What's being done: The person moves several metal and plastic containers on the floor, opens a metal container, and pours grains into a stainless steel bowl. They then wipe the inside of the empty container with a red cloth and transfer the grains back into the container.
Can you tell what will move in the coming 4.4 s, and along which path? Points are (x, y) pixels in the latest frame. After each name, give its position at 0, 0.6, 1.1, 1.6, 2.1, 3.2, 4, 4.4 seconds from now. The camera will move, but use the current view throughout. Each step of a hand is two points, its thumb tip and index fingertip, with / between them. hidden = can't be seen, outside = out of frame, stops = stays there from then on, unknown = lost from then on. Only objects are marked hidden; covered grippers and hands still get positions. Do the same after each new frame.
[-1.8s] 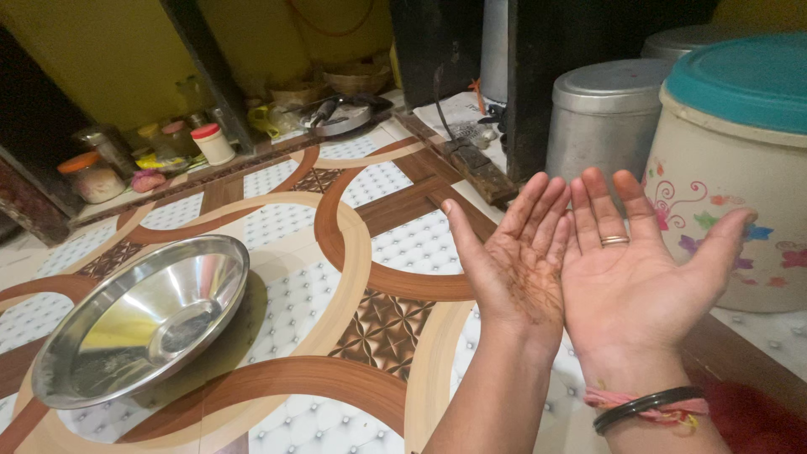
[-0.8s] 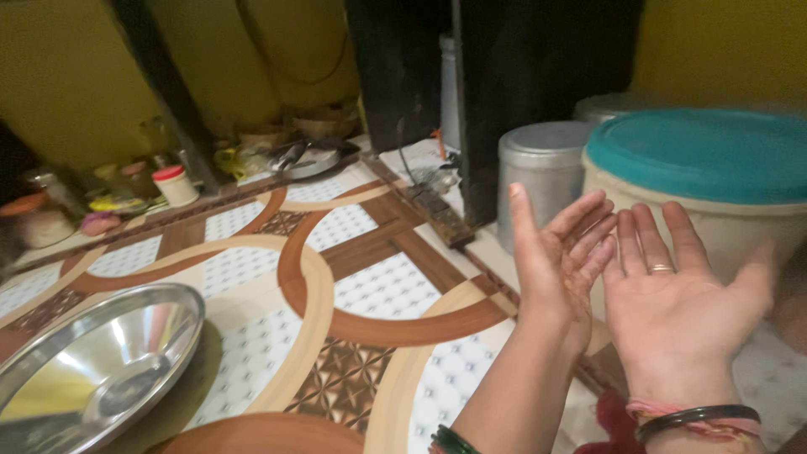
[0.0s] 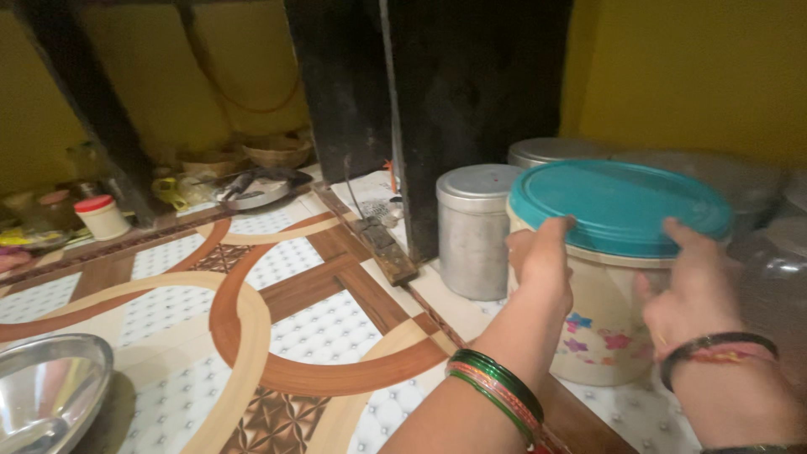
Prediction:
cream floral plastic tub with teal lid: (615, 269) (605, 280) (588, 303) (503, 328) (469, 332) (399, 346) (320, 276) (308, 247)
left hand: (568, 220)/(541, 233) (563, 236)/(557, 252) (541, 256)/(532, 268) (443, 295)/(441, 295) (401, 321)/(394, 331) (357, 336)/(278, 303) (318, 315)/(294, 242) (309, 279)/(290, 216)
right hand: (673, 222)/(695, 228) (638, 250)/(652, 250) (618, 275)/(632, 269) (516, 316)/(537, 305) (468, 338)/(489, 332) (408, 329)/(490, 306) (312, 279)/(356, 234) (298, 240)/(335, 205)

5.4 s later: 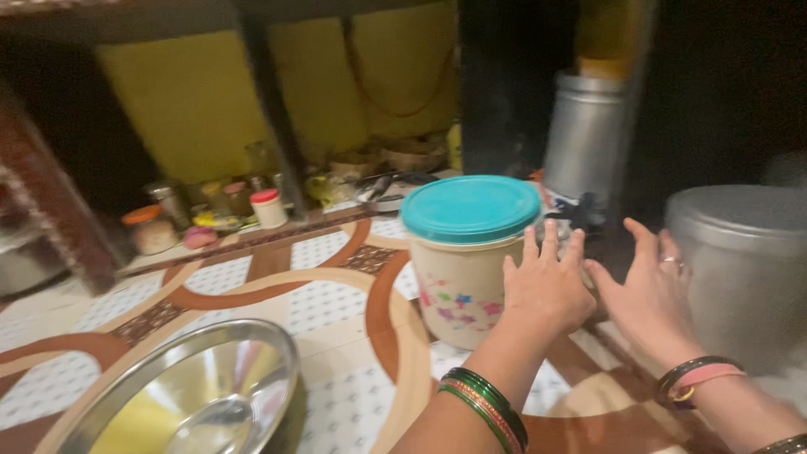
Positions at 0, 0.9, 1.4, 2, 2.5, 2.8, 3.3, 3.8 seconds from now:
small metal canister with red-spotted lid: (744, 277) (755, 275) (779, 287) (777, 297) (795, 344) (798, 364) (775, 362) (725, 375)
left hand: (584, 282)/(576, 230) (747, 222)/(697, 213) (769, 229)/(725, 238) (773, 252)/(723, 241) (750, 279)/(709, 285) (762, 306)/(713, 297) (740, 318)/(633, 276) (670, 378)/(605, 315)
right hand: (590, 269)/(636, 223) (748, 243)/(779, 219) (751, 267)/(765, 253) (793, 252)/outside (794, 307)/outside outside (774, 310)/outside (704, 336)/outside

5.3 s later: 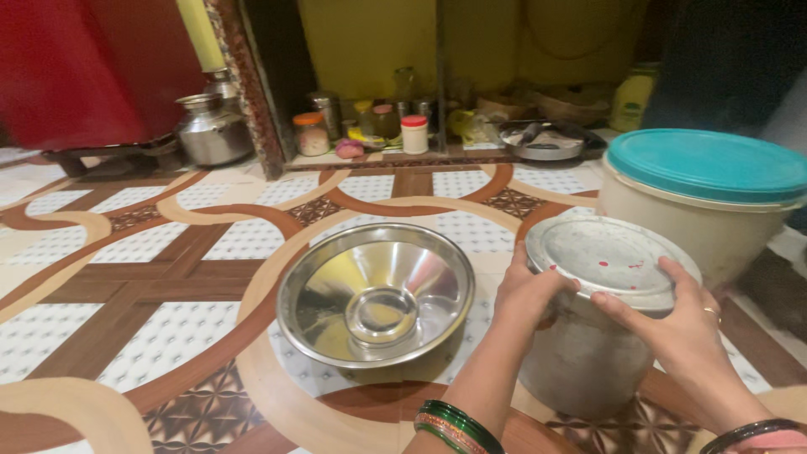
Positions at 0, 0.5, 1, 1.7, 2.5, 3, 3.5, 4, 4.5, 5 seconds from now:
small metal canister with red-spotted lid: (596, 315) (528, 294) (520, 289) (510, 283) stops
left hand: (571, 284)/(539, 241) (500, 264)/(456, 232) (497, 255)/(481, 233) outside/(796, 278) outside outside outside outside outside outside
right hand: (602, 305)/(668, 265) (521, 290)/(573, 245) (525, 297)/(563, 239) outside outside outside outside outside outside outside

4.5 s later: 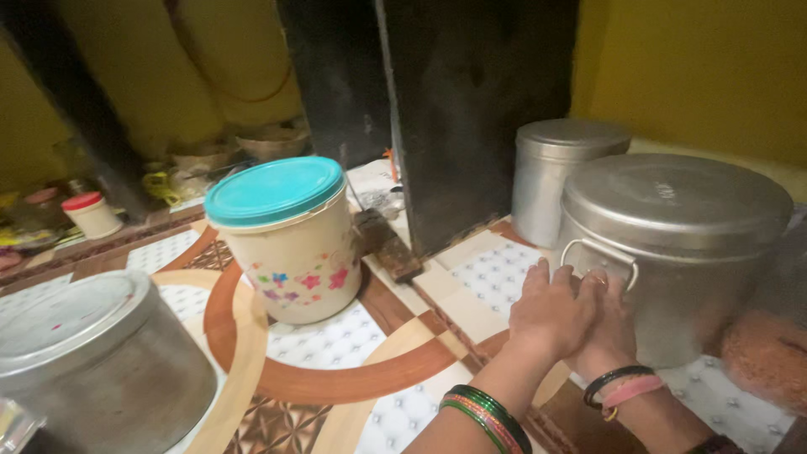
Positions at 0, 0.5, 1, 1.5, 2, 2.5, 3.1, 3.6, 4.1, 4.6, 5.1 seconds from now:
large metal container with handles: (668, 259) (614, 294) (604, 307) (590, 306) (510, 333) (465, 353) (430, 360) (381, 358) (302, 338) (292, 324) (295, 314)
left hand: (594, 280)/(566, 266) (548, 288)/(519, 281) (563, 251)/(495, 263) (557, 262)/(498, 266) (471, 290)/(442, 300) (416, 331)/(403, 321) (383, 351)/(369, 342) (333, 343)/(323, 335) (257, 316)/(251, 324) (249, 296)/(237, 302) (242, 283)/(214, 274)
right hand: (553, 317)/(566, 277) (517, 362)/(531, 317) (587, 280)/(656, 247) (556, 309)/(648, 248) (475, 357)/(559, 271) (427, 405)/(492, 308) (414, 425)/(457, 317) (372, 409)/(413, 311) (291, 377)/(325, 290) (269, 362)/(299, 277) (255, 346)/(303, 267)

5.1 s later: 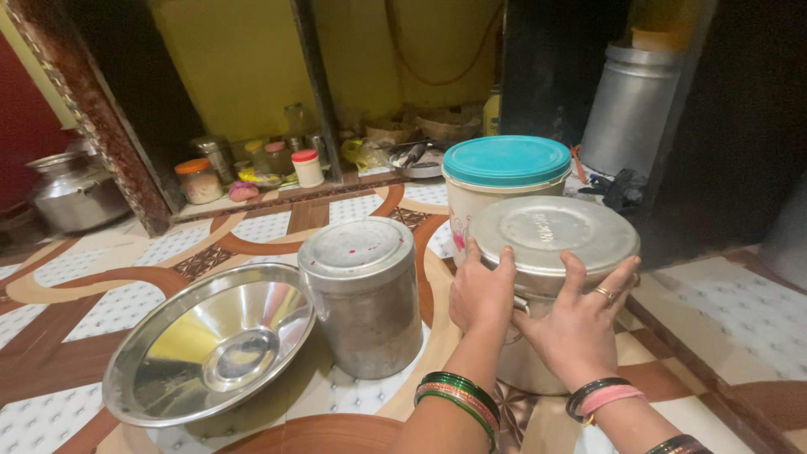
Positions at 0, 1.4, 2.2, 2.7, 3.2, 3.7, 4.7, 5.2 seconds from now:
large metal container with handles: (549, 293) (519, 275) stops
plain metal canister: (792, 240) (792, 240) outside outside outside outside outside outside
left hand: (509, 250)/(468, 237) outside outside outside outside outside outside outside
right hand: (505, 313)/(573, 248) outside outside outside outside outside outside outside

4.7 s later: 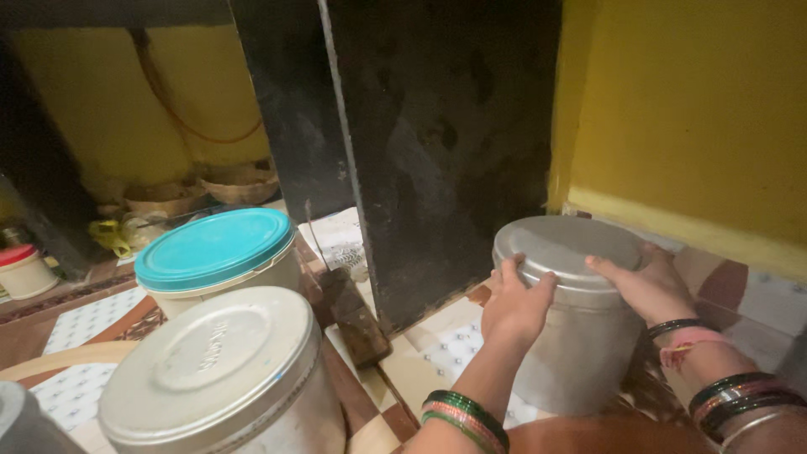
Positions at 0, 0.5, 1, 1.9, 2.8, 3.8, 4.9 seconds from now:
plain metal canister: (570, 315) (539, 381) outside outside outside outside outside
left hand: (551, 278)/(515, 257) (508, 351)/(471, 314) (469, 451)/(427, 389) outside outside/(269, 425) outside/(263, 426) outside/(273, 402)
right hand: (587, 260)/(640, 244) (557, 320)/(626, 293) (537, 393)/(626, 348) outside/(494, 404) outside/(438, 408) outside/(402, 413) outside/(373, 413)

